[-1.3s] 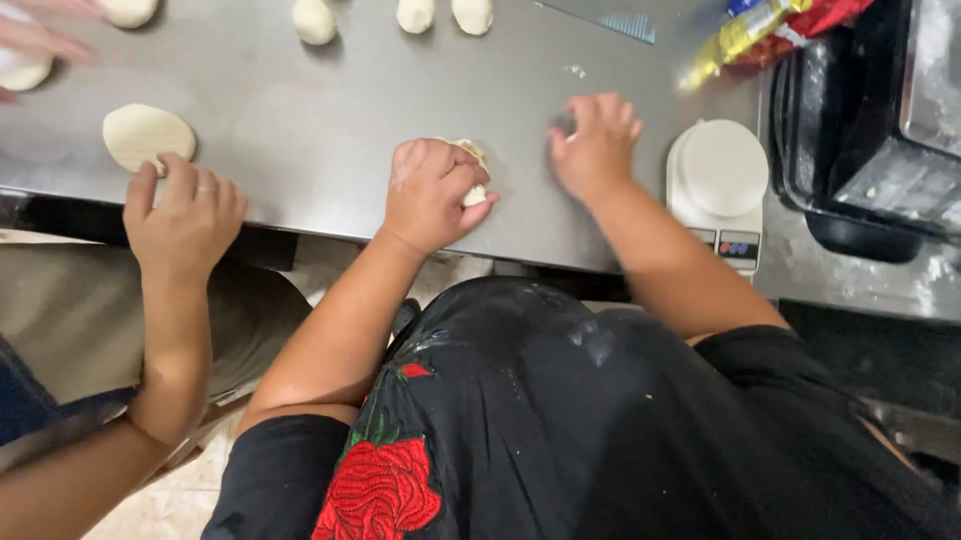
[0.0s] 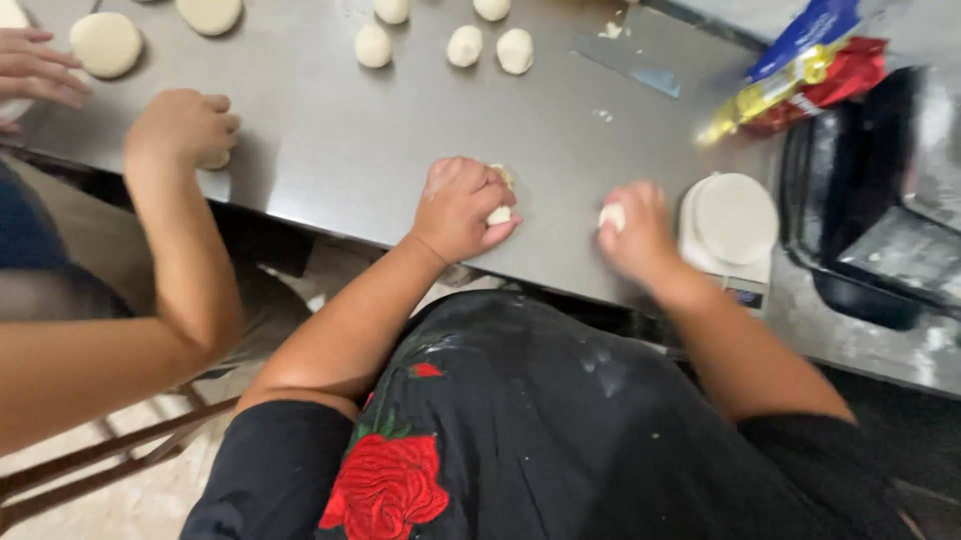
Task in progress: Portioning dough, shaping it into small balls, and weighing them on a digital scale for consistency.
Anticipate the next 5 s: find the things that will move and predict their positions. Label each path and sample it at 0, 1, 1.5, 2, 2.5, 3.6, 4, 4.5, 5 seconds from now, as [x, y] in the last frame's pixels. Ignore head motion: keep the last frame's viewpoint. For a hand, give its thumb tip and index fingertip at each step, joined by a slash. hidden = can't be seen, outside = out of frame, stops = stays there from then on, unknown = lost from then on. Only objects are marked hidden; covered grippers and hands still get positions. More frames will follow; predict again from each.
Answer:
small round dough ball: [613, 218] [586, 170] [573, 174] [559, 116] [544, 10] stops
large ragged dough lump: [500, 204] [499, 206] [500, 206] [499, 206] [497, 199] [583, 191] [582, 191] [580, 190] [601, 214]
torn dough chunk: hidden hidden hidden hidden hidden hidden [597, 223] [766, 212] [770, 220]
left hand: [520, 218]/[506, 204] [517, 218]/[506, 204] [519, 219]/[508, 205] [519, 218]/[508, 206] [519, 213]/[506, 200] [573, 200]/[587, 134] [574, 191]/[572, 189] [581, 224]/[594, 167] [595, 234]/[622, 185]
right hand: [606, 227]/[611, 207] [568, 169]/[583, 147] [553, 180]/[568, 147] [551, 130]/[564, 98] [534, 97]/[547, 72] [579, 207]/[589, 181] [584, 237]/[587, 213] [749, 222]/[789, 192] [635, 227]/[672, 179]

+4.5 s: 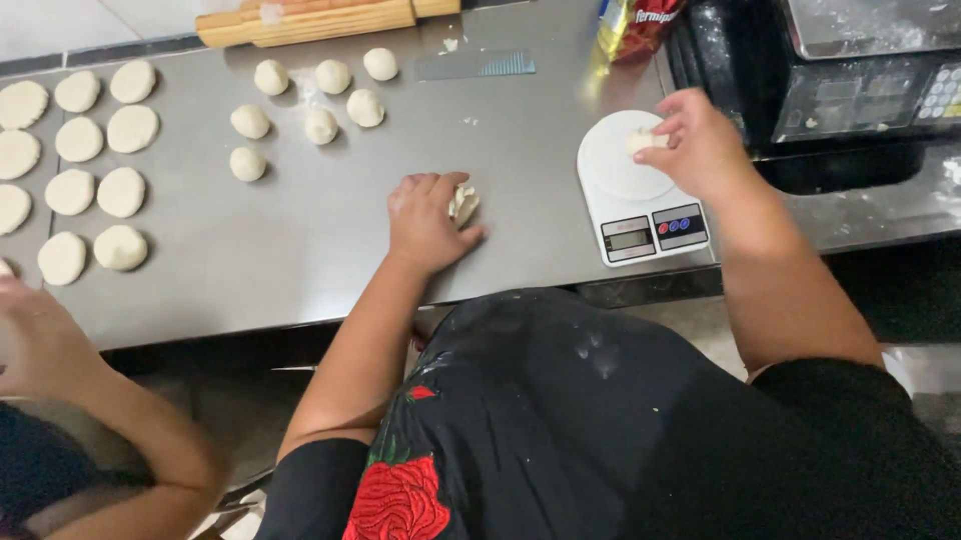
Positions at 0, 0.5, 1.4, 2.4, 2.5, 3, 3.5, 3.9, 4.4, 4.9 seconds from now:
large ragged dough lump: [463, 204] [490, 216] [500, 215] [494, 222] stops
small torn dough piece: hidden hidden [653, 92] [656, 116] [656, 116] [652, 125] stops
left hand: [481, 232]/[463, 179] [499, 235]/[491, 183] [518, 218]/[509, 209] [515, 226]/[500, 208] [516, 226]/[500, 208] [515, 233]/[498, 211] stops
right hand: [635, 158]/[661, 113] [509, 218]/[525, 159] [651, 106]/[654, 84] [694, 115]/[708, 114] [693, 115]/[706, 112] [668, 137]/[658, 109] [694, 137]/[657, 131] [707, 136]/[656, 131] [660, 142]/[674, 132] [709, 133]/[661, 141]

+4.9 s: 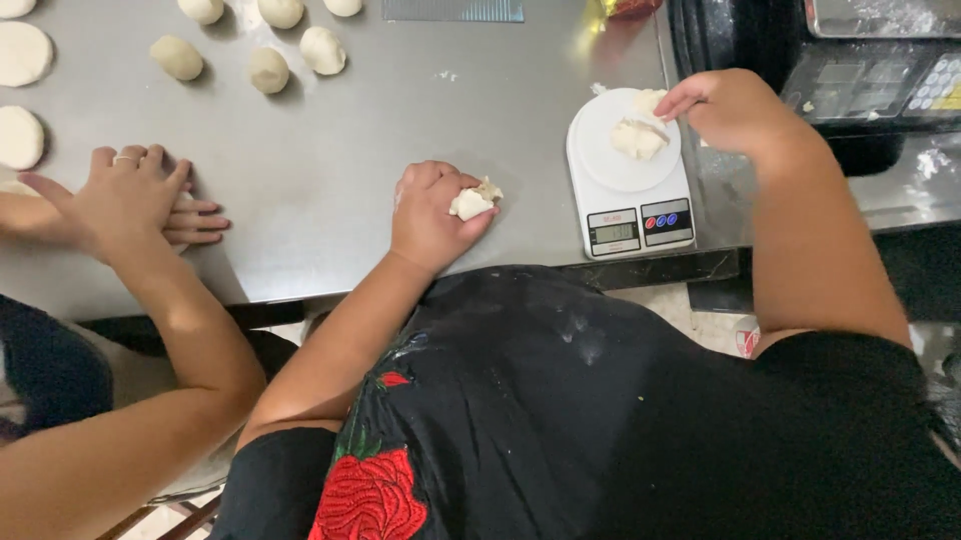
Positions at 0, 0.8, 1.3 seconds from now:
left hand: [494, 212]/[477, 188] [491, 212]/[487, 169] [491, 208]/[483, 189]
right hand: [711, 113]/[658, 117] [483, 204]/[469, 198] [604, 160]/[646, 84]

